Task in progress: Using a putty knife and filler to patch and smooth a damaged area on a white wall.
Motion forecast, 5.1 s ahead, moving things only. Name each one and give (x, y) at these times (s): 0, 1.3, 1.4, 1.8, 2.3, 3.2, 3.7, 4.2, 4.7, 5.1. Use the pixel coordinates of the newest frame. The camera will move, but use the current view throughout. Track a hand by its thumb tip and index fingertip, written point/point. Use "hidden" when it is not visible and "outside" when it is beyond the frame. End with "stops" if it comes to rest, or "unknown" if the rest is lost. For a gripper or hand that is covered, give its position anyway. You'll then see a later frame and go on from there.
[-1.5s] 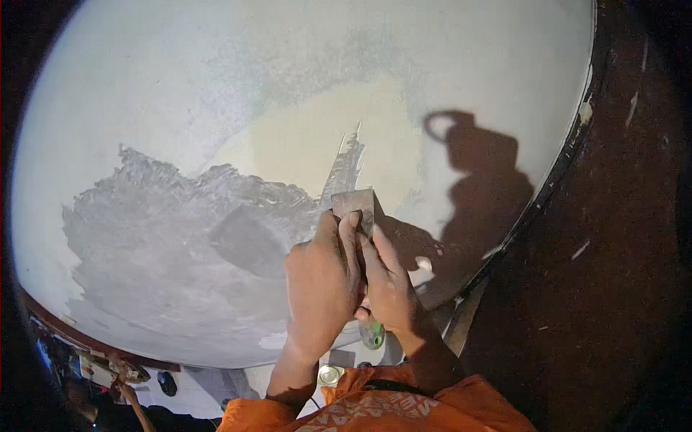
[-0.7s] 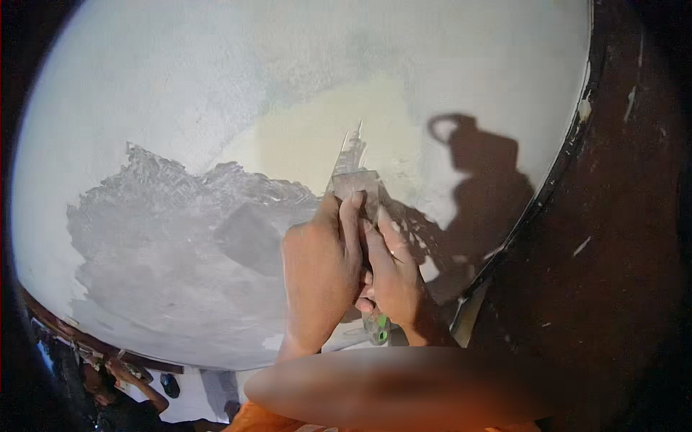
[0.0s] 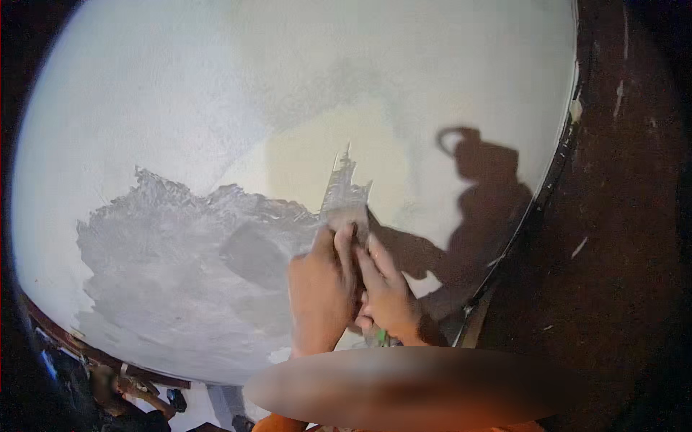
putty knife with grey-green handle: (358, 240) (363, 237) (367, 209) (368, 219) (370, 207) (316, 191) (175, 154) (223, 116) (282, 87) (255, 95)
left hand: (344, 230)/(343, 243) (349, 243)/(350, 233) (359, 208)/(356, 195) (351, 215)/(344, 230) (355, 217)/(354, 203) (288, 283)/(294, 285) (252, 280)/(252, 278) (247, 280)/(251, 281) (229, 280)/(234, 281) (251, 278)/(255, 277)
right hand: (358, 252)/(356, 224) (356, 253)/(350, 234) (367, 218)/(363, 196) (362, 261)/(360, 253) (365, 227)/(362, 206) (324, 202)/(305, 185) (218, 140)/(198, 130) (250, 111)/(243, 97) (309, 79)/(300, 72) (264, 104)/(272, 85)

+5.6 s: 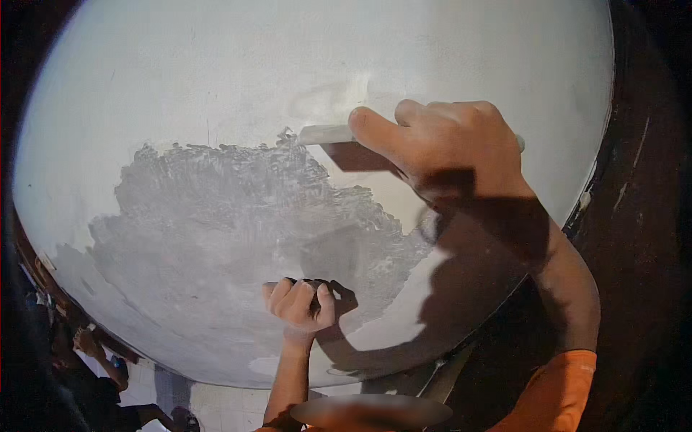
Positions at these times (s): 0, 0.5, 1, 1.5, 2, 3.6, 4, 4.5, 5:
putty knife with grey-green handle: (339, 134) (331, 132) (343, 136) (358, 134) (363, 134) (469, 136) (512, 139) (548, 154) (533, 160)
left hand: (320, 284)/(312, 304) (329, 289)/(321, 307) (332, 296)/(324, 306) (335, 297)/(331, 300) (332, 299)/(327, 305) (323, 297)/(311, 309) (321, 303)/(317, 310) (327, 295)/(318, 306) (328, 295)/(319, 307)
right hand: (365, 148)/(373, 127) (361, 142)/(359, 125) (371, 144)/(368, 131) (387, 141)/(382, 128) (399, 139)/(389, 122) (473, 145)/(475, 131) (511, 146)/(514, 136) (537, 168)/(548, 163) (529, 170)/(538, 171)

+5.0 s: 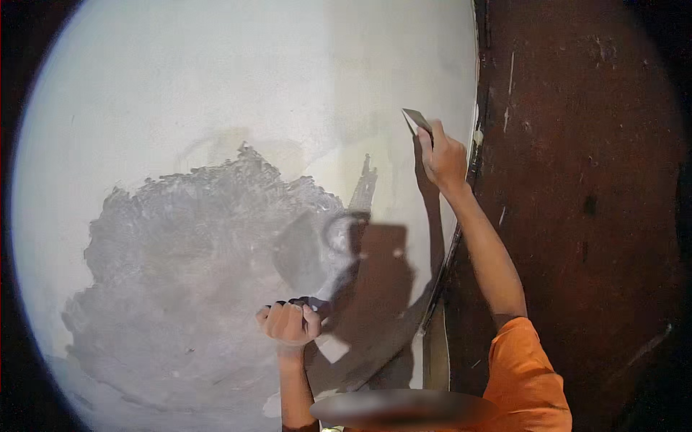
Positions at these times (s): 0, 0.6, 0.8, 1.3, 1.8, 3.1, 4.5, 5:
putty knife with grey-green handle: (422, 123) (412, 123) (412, 126) (413, 118) (413, 116) (447, 113) (354, 249) (357, 240)
left hand: (303, 305)/(301, 320) (297, 311)/(297, 322) (300, 309)/(297, 317) (293, 311)/(290, 322) (292, 310)/(289, 315) (296, 315)/(292, 320) (344, 245)/(360, 244) (348, 234)/(362, 235)
right hand: (421, 132)/(429, 130) (418, 129)/(420, 121) (416, 132)/(418, 120) (418, 127)/(419, 115) (415, 122)/(417, 112) (445, 116)/(451, 110) (353, 262)/(339, 264) (357, 251)/(345, 235)

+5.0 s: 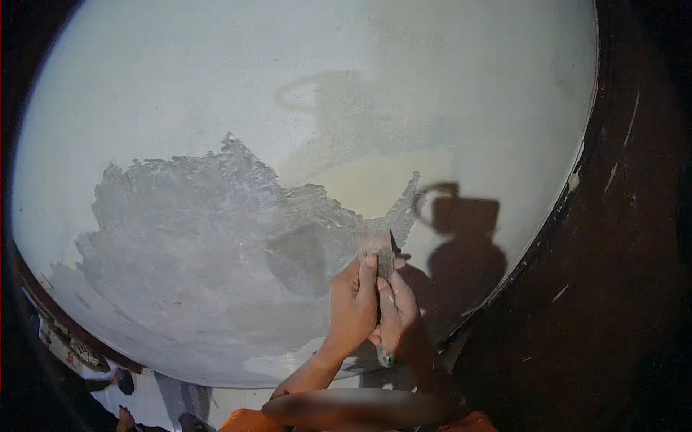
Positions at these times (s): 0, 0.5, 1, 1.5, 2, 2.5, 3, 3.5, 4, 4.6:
putty knife with grey-green handle: (384, 265) (390, 253) (392, 250) (398, 258) (378, 245) (366, 234) (356, 259) (342, 232) (358, 226) (381, 256)
left hand: (374, 257)/(394, 260) (379, 235)/(400, 239) (381, 237)/(403, 248) (385, 237)/(410, 242) (361, 227)/(386, 235) (352, 209)/(382, 223) (337, 219)/(363, 236) (316, 199)/(352, 223) (341, 199)/(373, 221) (366, 228)/(389, 244)
right hand: (377, 279)/(375, 251) (372, 282)/(383, 250) (387, 262)/(374, 252) (394, 261)/(380, 252) (368, 268)/(361, 248) (358, 261)/(356, 236) (342, 272)/(333, 260) (330, 259)/(319, 234) (340, 287)/(338, 244) (377, 273)/(363, 267)

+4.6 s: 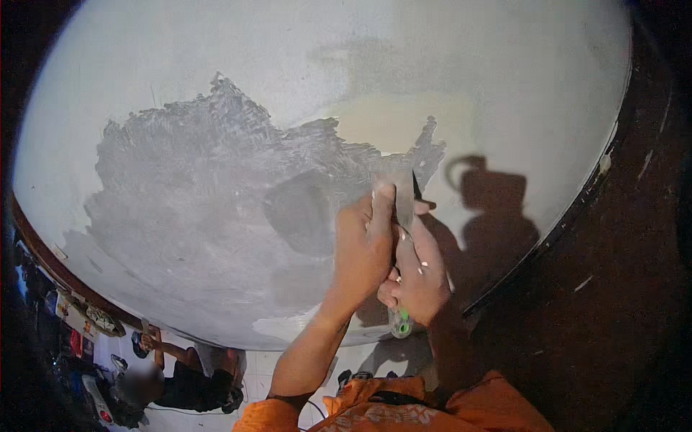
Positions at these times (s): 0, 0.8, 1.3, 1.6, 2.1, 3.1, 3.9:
putty knife with grey-green handle: (403, 216) (415, 208) (423, 192) (426, 184) (420, 184) (432, 188) (424, 178)
left hand: (388, 184)/(413, 204) (405, 169)/(420, 206) (408, 156)/(431, 184) (405, 154)/(430, 180) (403, 151)/(436, 177) (416, 155)/(447, 177) (406, 154)/(431, 176)
right hand: (397, 234)/(383, 228) (410, 218)/(401, 193) (417, 217)/(403, 192) (417, 203)/(405, 185) (417, 207)/(407, 181) (426, 229)/(412, 214) (421, 217)/(405, 198)

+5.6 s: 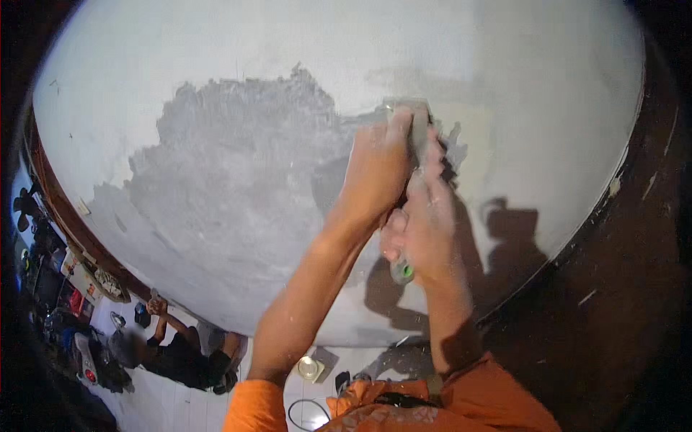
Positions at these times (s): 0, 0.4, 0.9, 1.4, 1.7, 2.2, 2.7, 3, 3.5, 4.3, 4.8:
putty knife with grey-green handle: (417, 146) (424, 155) (432, 190) (393, 163) (386, 192) (370, 191) (371, 192) (377, 196) (383, 121) (389, 130) (401, 141)
left hand: (420, 149)/(417, 137) (419, 141)/(427, 150) (419, 148)/(424, 153) (380, 125)/(404, 154) (362, 138)/(386, 164) (358, 150)/(383, 177) (358, 142)/(387, 171) (370, 154)/(388, 170) (373, 84)/(398, 120) (377, 106)/(406, 144) (390, 112)/(416, 136)
right hand: (411, 188)/(424, 156) (424, 191)/(415, 172) (427, 200)/(418, 186) (390, 187)/(385, 165) (372, 208)/(383, 171) (360, 220)/(347, 220) (366, 207)/(353, 203) (371, 231)/(356, 232) (380, 158)/(358, 171) (395, 177)/(377, 195) (401, 187)/(388, 200)

